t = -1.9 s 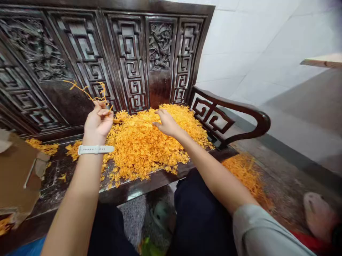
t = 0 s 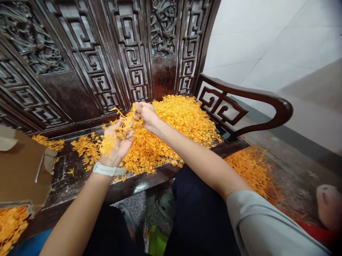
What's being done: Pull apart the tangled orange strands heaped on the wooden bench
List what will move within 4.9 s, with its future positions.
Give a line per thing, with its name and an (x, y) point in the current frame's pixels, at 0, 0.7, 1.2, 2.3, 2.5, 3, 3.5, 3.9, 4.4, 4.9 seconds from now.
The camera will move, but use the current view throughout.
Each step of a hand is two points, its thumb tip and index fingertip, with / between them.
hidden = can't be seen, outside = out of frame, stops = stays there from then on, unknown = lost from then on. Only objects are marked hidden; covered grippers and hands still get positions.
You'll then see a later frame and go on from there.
orange plastic sprig: (121, 128) (132, 144) (131, 133) (126, 127) (127, 138) (127, 142) (139, 145) (140, 144) (146, 158) (140, 156)
left hand: (123, 115)/(121, 123) (133, 128)/(134, 137) (131, 126)/(129, 126) (120, 118)/(124, 120) (121, 126)/(126, 128) (123, 121)/(126, 128) (139, 126)/(140, 135) (136, 127)/(137, 135) (138, 137)/(139, 146) (136, 136)/(135, 143)
right hand: (133, 101)/(139, 107) (162, 91)/(164, 97) (157, 104)/(161, 103) (142, 96)/(146, 108) (171, 88)/(173, 96) (137, 112)/(136, 118) (137, 102)/(148, 115) (133, 100)/(143, 113) (163, 92)/(167, 102) (158, 110)/(158, 106)

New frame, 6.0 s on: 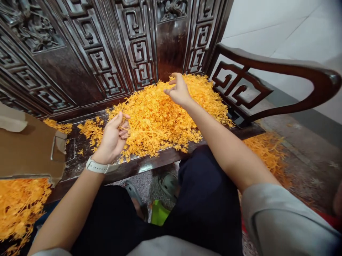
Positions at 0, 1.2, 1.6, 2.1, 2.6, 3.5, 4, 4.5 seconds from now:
orange plastic sprig: (129, 129) (128, 128) (109, 117) (107, 104) (129, 118) (140, 120) (138, 127) (127, 119)
left hand: (124, 111)/(128, 118) (122, 114)/(123, 114) (105, 112)/(107, 111) (104, 99)/(107, 104) (136, 117)/(134, 117) (146, 120)/(144, 123) (147, 128)/(147, 132) (134, 120)/(136, 121)
right hand: (160, 88)/(163, 83) (168, 77)/(168, 82) (165, 87)/(171, 92) (125, 108)/(127, 110) (146, 92)/(149, 99) (143, 80)/(141, 100) (163, 79)/(165, 85) (143, 91)/(155, 101)

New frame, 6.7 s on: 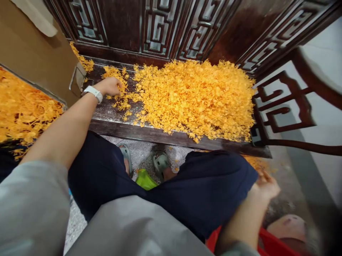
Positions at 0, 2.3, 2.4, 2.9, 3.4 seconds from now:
orange plastic leafy sprig: (119, 87) (263, 29) (252, 34) (178, 71) (176, 72)
left hand: (120, 95)/(120, 89) (134, 68)/(128, 60) (151, 59)/(147, 51) (178, 72)/(169, 74) (163, 76)/(165, 74)

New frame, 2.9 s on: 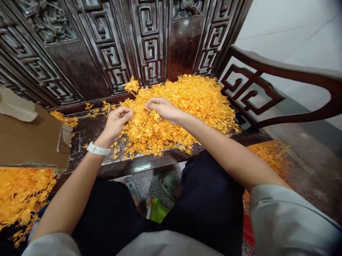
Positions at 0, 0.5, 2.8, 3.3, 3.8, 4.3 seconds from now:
orange plastic leafy sprig: (140, 108) (139, 109) (120, 109) (126, 107) (118, 105) (101, 103)
left hand: (136, 113)/(132, 115) (129, 117)/(131, 114) (114, 97)/(115, 102) (125, 99)/(123, 107) (121, 106)/(120, 107) (104, 102)/(105, 101)
right hand: (143, 105)/(147, 109) (145, 94)/(151, 104) unknown

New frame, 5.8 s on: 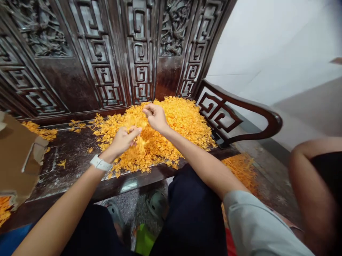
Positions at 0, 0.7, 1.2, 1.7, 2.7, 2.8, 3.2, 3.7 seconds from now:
orange plastic leafy sprig: (139, 139) (127, 126) (117, 131) (78, 124) (91, 121) (85, 118) (120, 128) (102, 122)
left hand: (144, 130)/(133, 140) (130, 121)/(129, 129) unknown
right hand: (144, 109)/(145, 113) (130, 124)/(135, 130) (130, 134)/(126, 133) (113, 163)/(104, 166) (121, 153)/(111, 155) (121, 150)/(109, 151) (125, 122)/(128, 124) (131, 134)/(121, 124)

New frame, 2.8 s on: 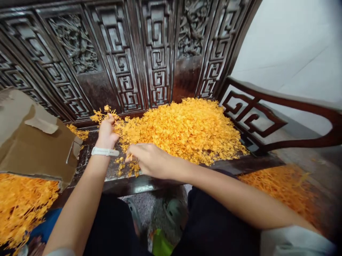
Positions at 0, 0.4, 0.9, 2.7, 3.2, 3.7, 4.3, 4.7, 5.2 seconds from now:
orange plastic leafy sprig: (111, 119) (140, 128) (125, 122) hidden (150, 132) (121, 139) (114, 129) (133, 133) (147, 139)
left hand: (120, 113)/(115, 118) (147, 120)/(141, 123) (130, 119)/(128, 121) unknown
right hand: (142, 148)/(131, 149) (145, 122)/(147, 125) (151, 133)/(142, 124) outside/(330, 140) (192, 135)/(191, 134) (127, 150)/(138, 158) (162, 106)/(160, 113) (151, 115)/(149, 123) (143, 123)/(153, 129)

